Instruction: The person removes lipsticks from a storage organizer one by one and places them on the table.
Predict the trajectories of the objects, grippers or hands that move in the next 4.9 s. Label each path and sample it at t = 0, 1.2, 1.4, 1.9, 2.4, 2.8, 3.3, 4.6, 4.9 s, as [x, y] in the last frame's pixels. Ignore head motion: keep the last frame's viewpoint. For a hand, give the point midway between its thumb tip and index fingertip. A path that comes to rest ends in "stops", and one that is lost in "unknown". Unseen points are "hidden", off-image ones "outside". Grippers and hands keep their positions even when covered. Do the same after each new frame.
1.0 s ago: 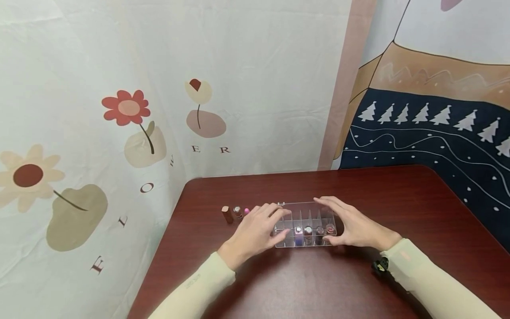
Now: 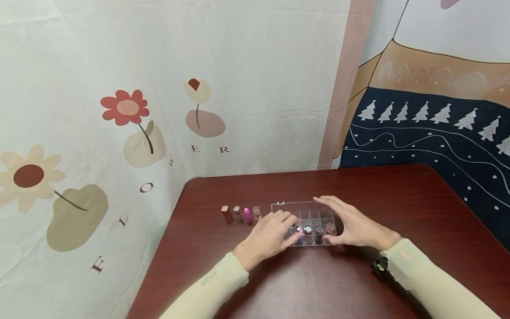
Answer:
pink and blue gradient lipstick: [300, 235] [299, 236] [298, 235] [294, 229] [284, 221] [273, 216] [259, 215] [257, 227] [257, 227]
left hand: [294, 230] [293, 229] [292, 229] [287, 224] [277, 217] [264, 211] [251, 211] [249, 222] [250, 223]

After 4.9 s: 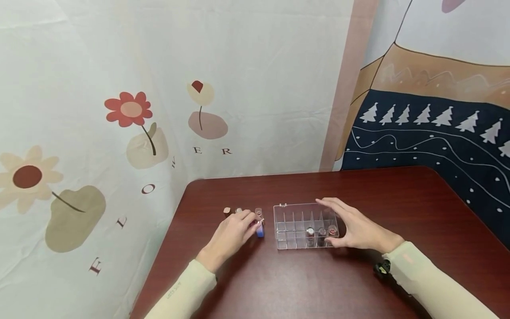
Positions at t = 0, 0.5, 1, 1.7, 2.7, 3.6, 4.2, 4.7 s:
dark lipstick with silver top: [311, 237] [311, 237] [311, 237] [311, 237] [311, 237] [310, 231] [306, 226] [295, 221]
left hand: [252, 224] [251, 223] [259, 220] [291, 225] [309, 233] [309, 231] [303, 226] [292, 221]

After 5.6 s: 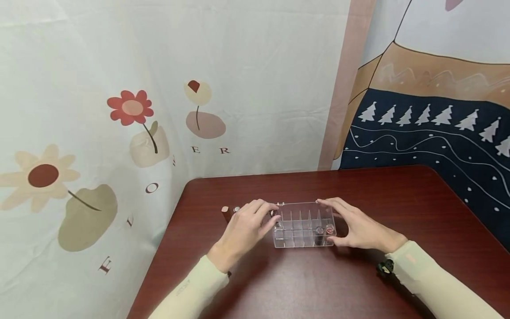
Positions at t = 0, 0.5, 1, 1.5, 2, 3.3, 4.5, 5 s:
dark lipstick with silver top: [275, 218] [262, 215] [248, 214] [243, 215] [244, 220] [245, 226] hidden [247, 227]
left hand: [270, 214] [257, 212] [242, 211] [238, 211] [238, 217] [240, 223] [262, 214] [294, 225]

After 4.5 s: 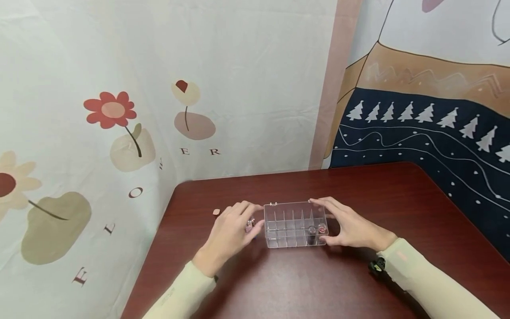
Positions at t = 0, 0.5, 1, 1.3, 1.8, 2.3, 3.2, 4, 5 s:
black lipstick with clear cap: [312, 235] [312, 235] [312, 235] [312, 235] [311, 231] [311, 230] [300, 222] [280, 221] [239, 216]
left hand: [254, 215] [286, 225] [303, 229] [309, 231] [309, 231] [307, 227] [296, 219] [276, 217] [231, 211]

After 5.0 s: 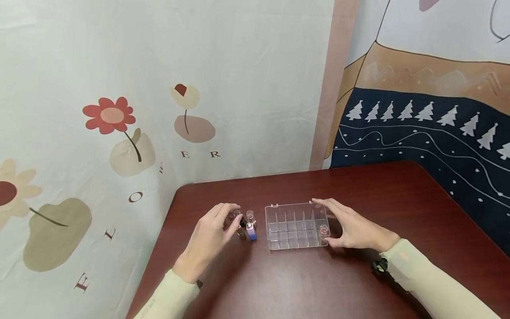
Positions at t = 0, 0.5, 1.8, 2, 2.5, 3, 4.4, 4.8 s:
black lipstick with clear cap: [239, 219] [228, 219] [229, 228] stops
left hand: [232, 214] [218, 214] [221, 226] [221, 226] [223, 224] [223, 219] [287, 223] [300, 226]

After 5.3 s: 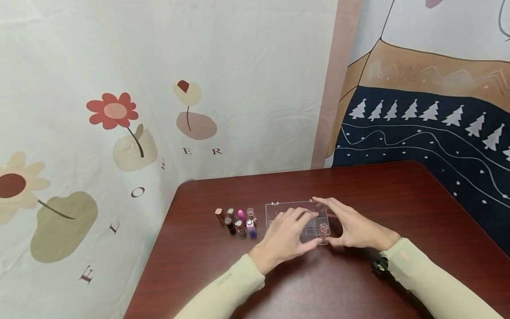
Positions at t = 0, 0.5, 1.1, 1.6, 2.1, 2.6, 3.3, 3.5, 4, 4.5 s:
rose-gold lipstick with clear cap: [324, 230] [324, 230] [324, 228] [323, 227] [318, 225] [310, 224] [289, 224] [281, 223] [264, 222] [245, 219]
left hand: [313, 227] [321, 228] [319, 228] [318, 224] [314, 221] [306, 220] [283, 216] [275, 214] [256, 212] [238, 209]

